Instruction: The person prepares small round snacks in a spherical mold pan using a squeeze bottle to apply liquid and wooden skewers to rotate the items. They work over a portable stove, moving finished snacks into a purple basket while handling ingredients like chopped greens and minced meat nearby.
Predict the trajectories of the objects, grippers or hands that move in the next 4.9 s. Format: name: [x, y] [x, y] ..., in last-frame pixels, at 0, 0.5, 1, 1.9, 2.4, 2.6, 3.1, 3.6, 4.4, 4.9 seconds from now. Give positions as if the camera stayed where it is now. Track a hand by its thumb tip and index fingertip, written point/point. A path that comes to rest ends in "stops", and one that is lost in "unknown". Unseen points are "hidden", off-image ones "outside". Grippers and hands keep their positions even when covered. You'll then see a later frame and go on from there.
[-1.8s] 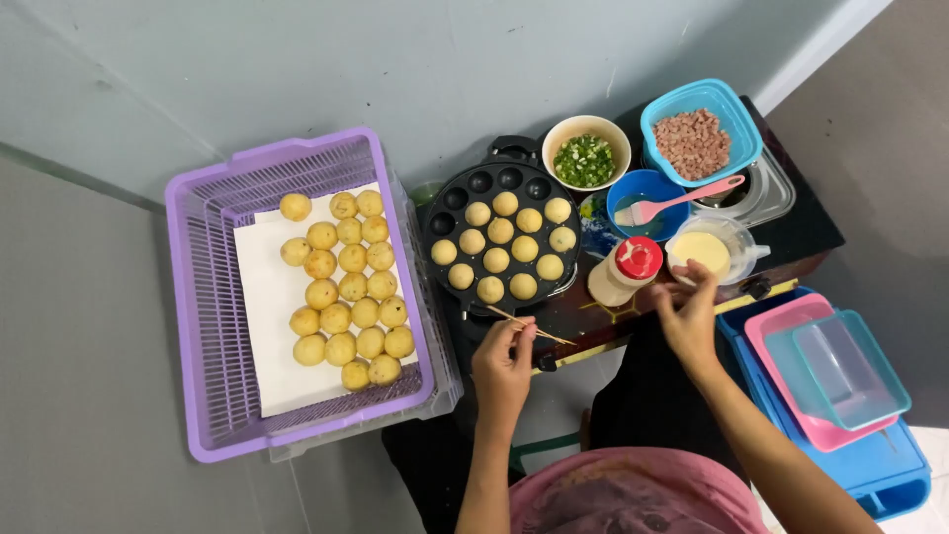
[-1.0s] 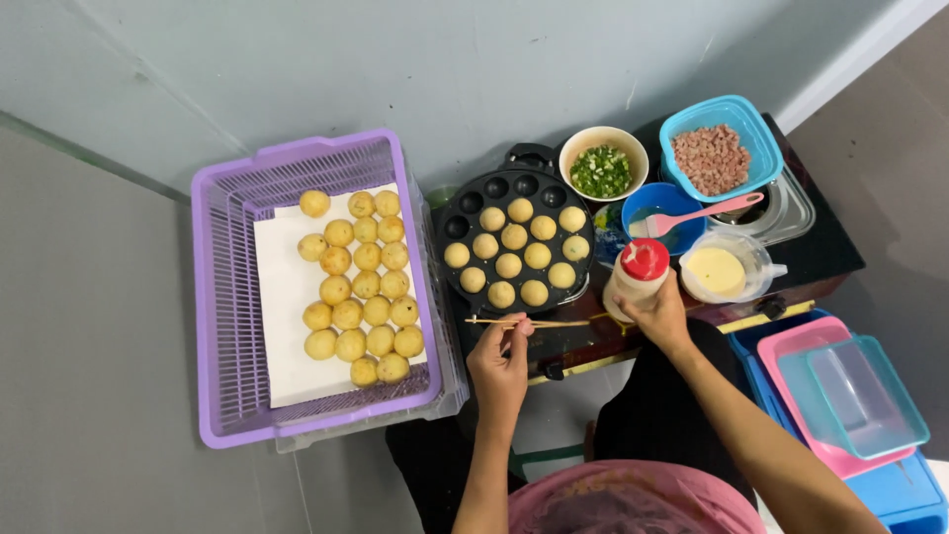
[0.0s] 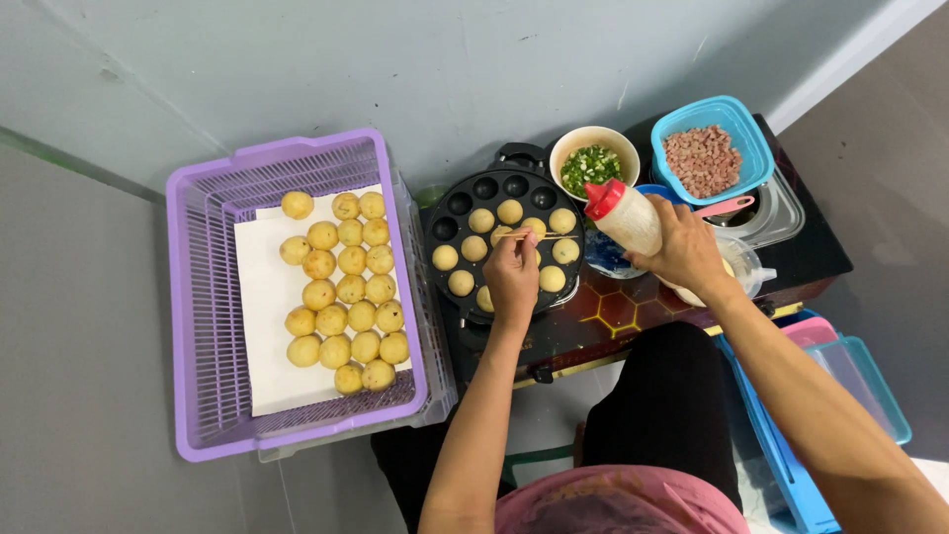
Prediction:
squeeze bottle with red cap: [638, 227] [635, 232] [631, 249] [642, 250] [640, 251] [640, 252] [642, 252] [642, 252] [635, 268] [627, 291]
wooden skewer: [534, 236] [525, 232] [517, 255] [524, 242] [523, 242] [524, 243] [524, 244] [524, 243] [520, 245] [532, 256]
wooden skewer: [534, 237] [525, 233] [517, 257] [524, 242] [523, 244] [524, 244] [524, 244] [524, 245] [520, 245] [532, 256]
left hand: [530, 232]/[529, 228] [523, 227]/[521, 227] [522, 253]/[520, 251] [525, 239]/[523, 237] [525, 242]/[522, 240] [525, 241]/[522, 239] [526, 242]/[524, 241] [527, 243]/[526, 242] [519, 243]/[516, 240] [544, 257]/[538, 261]
right hand: [627, 259]/[647, 198] [630, 266]/[644, 203] [634, 284]/[639, 220] [650, 280]/[637, 225] [648, 278]/[629, 225] [649, 279]/[628, 226] [651, 280]/[631, 228] [650, 280]/[630, 229] [620, 290]/[646, 236] [601, 304]/[648, 271]

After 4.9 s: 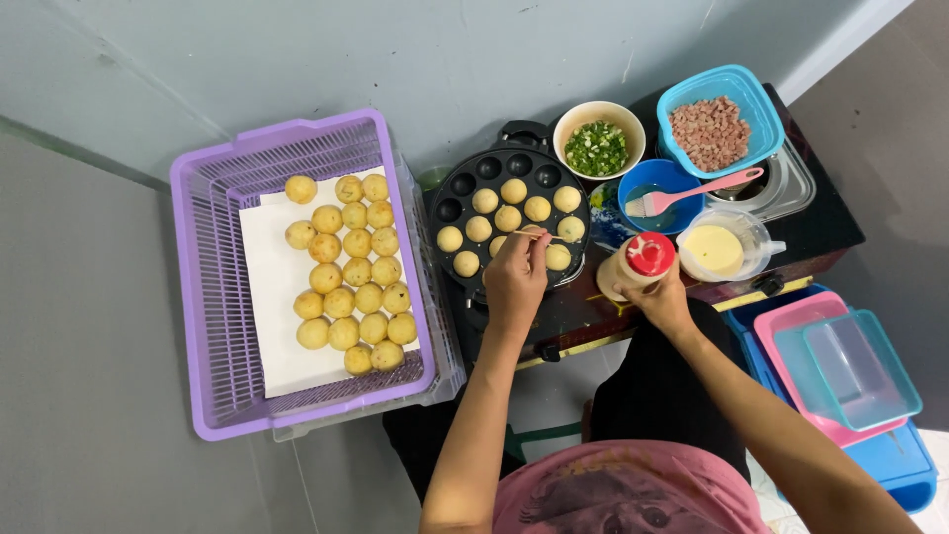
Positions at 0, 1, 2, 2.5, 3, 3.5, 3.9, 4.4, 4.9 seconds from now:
wooden skewer: [537, 234] [529, 227] [530, 235] [528, 233] [531, 231] [528, 208] [529, 207] [530, 206] [578, 200]
wooden skewer: [537, 234] [646, 174] [633, 195] [650, 190] [650, 188] [633, 181] [640, 173] [642, 173] [607, 192]
left hand: [549, 236]/[542, 239] [517, 220]/[515, 219] [510, 231]/[511, 225] [504, 231]/[506, 226] [512, 229]/[514, 223] [512, 205]/[515, 200] [515, 203]/[517, 200] [512, 204]/[516, 200] [603, 210]/[601, 206]
right hand: [607, 282]/[654, 247] [674, 145]/[659, 159] [665, 172]/[648, 182] [683, 167]/[664, 177] [682, 167]/[662, 176] [671, 163]/[653, 169] [678, 156]/[660, 163] [680, 154]/[661, 161] [602, 178]/[606, 186]

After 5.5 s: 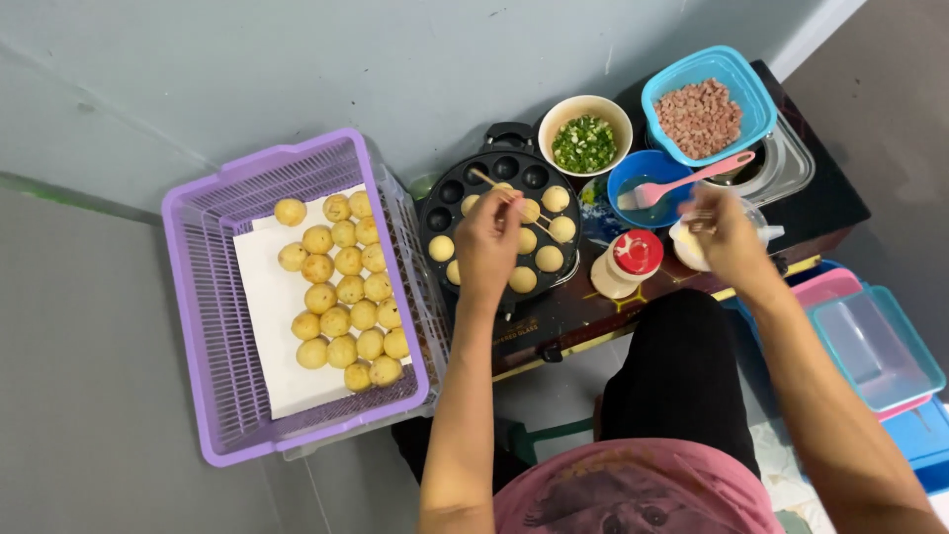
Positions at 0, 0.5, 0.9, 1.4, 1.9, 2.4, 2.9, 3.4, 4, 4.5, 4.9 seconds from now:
squeeze bottle with red cap: [626, 266] [620, 256] [635, 190] [635, 176] [634, 173] [636, 173] [634, 173] [633, 174] [630, 239] [622, 262] [620, 266]
wooden skewer: [513, 197] [502, 195] [521, 203] [528, 211] [536, 212] [538, 212] [538, 212] [537, 213] [522, 212] [533, 208] [563, 180]
wooden skewer: [513, 202] [502, 195] [521, 205] [528, 211] [536, 212] [538, 212] [538, 212] [537, 213] [522, 212] [533, 208] [574, 178]
left hand: [523, 201]/[517, 201] [506, 194]/[506, 194] [519, 199]/[520, 198] [528, 206]/[526, 206] [534, 211]/[532, 212] [534, 212]/[533, 211] [533, 213]/[533, 211] [533, 214]/[533, 210] [520, 208]/[519, 211] [533, 204]/[528, 208] [576, 193]/[576, 193]
right hand: [694, 230]/[694, 195] [596, 277]/[631, 233] [631, 226]/[635, 156] [638, 207]/[614, 157] [629, 170]/[608, 154] [629, 168]/[607, 155] [628, 168]/[607, 157] [627, 175]/[608, 159] [614, 261]/[642, 210] [639, 275]/[641, 229] [581, 199]/[569, 178]

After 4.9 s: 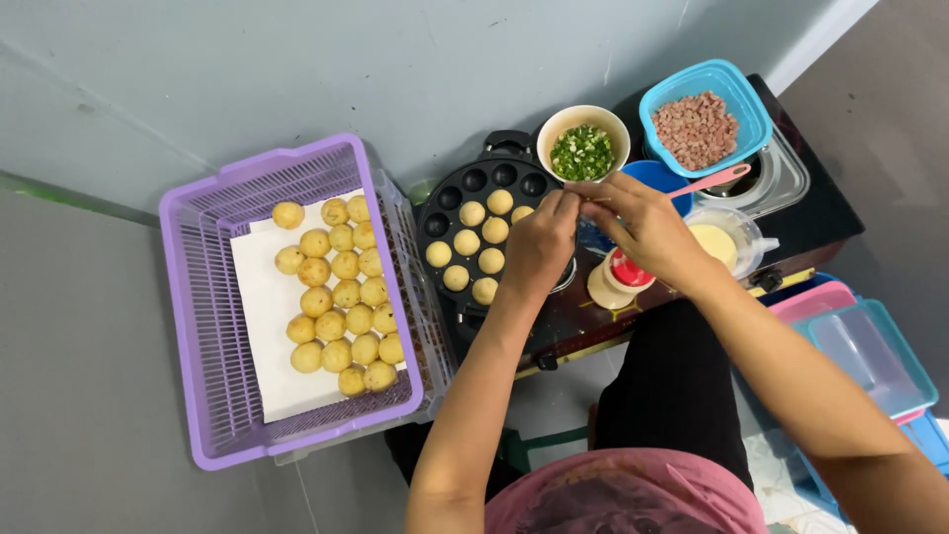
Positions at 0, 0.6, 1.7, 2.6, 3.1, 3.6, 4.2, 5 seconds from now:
wooden skewer: [564, 191] [513, 217] [514, 212] [519, 210] [517, 207] [509, 206] [515, 211] [523, 217]
wooden skewer: [575, 190] [624, 154] [605, 175] [606, 173] [600, 169] [594, 176] [608, 183] [607, 183]
left hand: [577, 204]/[577, 204] [495, 211]/[494, 210] [502, 209]/[503, 208] [510, 205]/[510, 204] [511, 203]/[512, 204] [498, 202]/[501, 201] [508, 205]/[510, 205] [515, 211]/[515, 210]
right hand: [582, 211]/[570, 190] [654, 131]/[634, 146] [636, 150]/[619, 162] [630, 150]/[613, 162] [625, 141]/[607, 155] [601, 160]/[590, 173] [630, 157]/[616, 173] [635, 155]/[620, 169]

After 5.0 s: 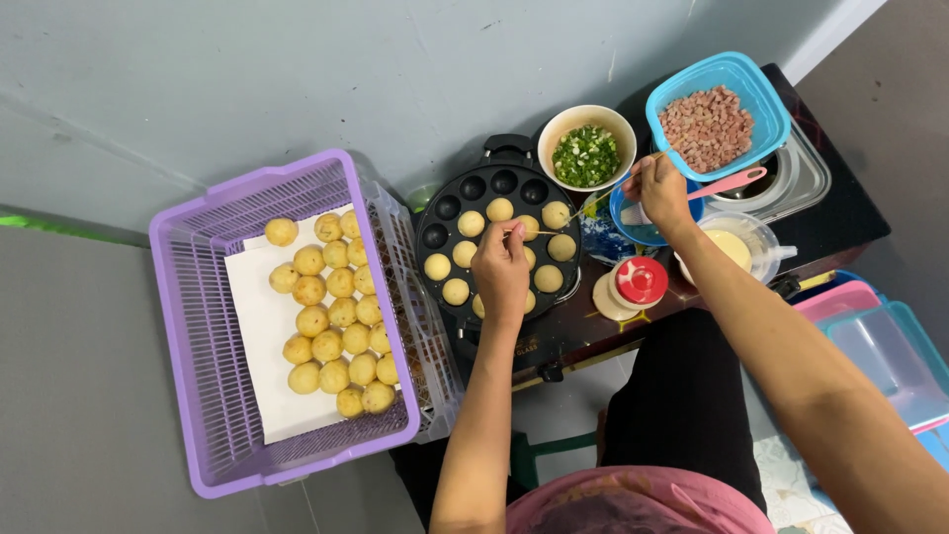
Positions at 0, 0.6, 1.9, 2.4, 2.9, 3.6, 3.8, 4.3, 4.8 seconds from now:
wooden skewer: [526, 230] [527, 229] [530, 228] [539, 232] [542, 230] [530, 238] [528, 239] [526, 249] [519, 269]
left hand: [518, 224]/[518, 223] [519, 223]/[519, 223] [515, 227]/[516, 226] [530, 228]/[530, 227] [535, 227]/[534, 225] [520, 233]/[520, 232] [517, 236]/[517, 235] [518, 248]/[517, 246] [507, 267]/[506, 265]
right hand: [647, 156]/[631, 171] [655, 154]/[638, 169] [651, 159]/[636, 175] [640, 165]/[626, 180] [653, 160]/[639, 175] [652, 162]/[637, 177] [653, 160]/[639, 177] [644, 164]/[632, 182] [627, 178]/[618, 196]

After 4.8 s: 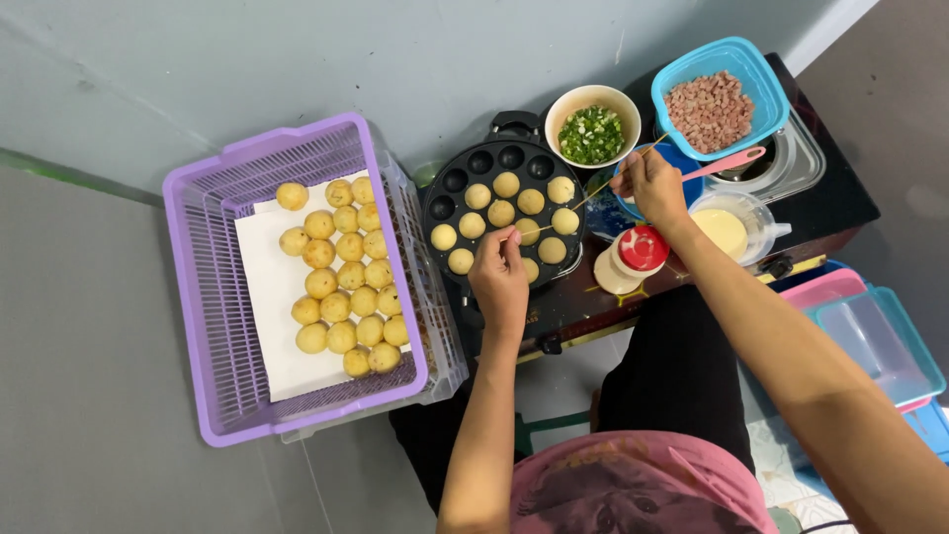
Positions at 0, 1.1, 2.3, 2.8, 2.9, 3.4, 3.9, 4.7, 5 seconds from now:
wooden skewer: [525, 233] [514, 258] [498, 307] [492, 307] [493, 306] [494, 297] [497, 287] stops
wooden skewer: [618, 174] [619, 188] [583, 284] [576, 282] [575, 286] [592, 273] [601, 273] stops
left hand: [513, 231]/[513, 228] [502, 256]/[501, 253] [484, 314]/[484, 304] [480, 314]/[481, 304] [483, 313]/[482, 304] [491, 301]/[488, 292] [492, 289]/[491, 280] [492, 283]/[492, 276] [487, 282]/[487, 275]
right hand: [630, 152]/[620, 170] [628, 167]/[619, 179] [586, 292]/[585, 290] [579, 285]/[576, 285] [575, 286]/[573, 289] [609, 280]/[592, 271] stops

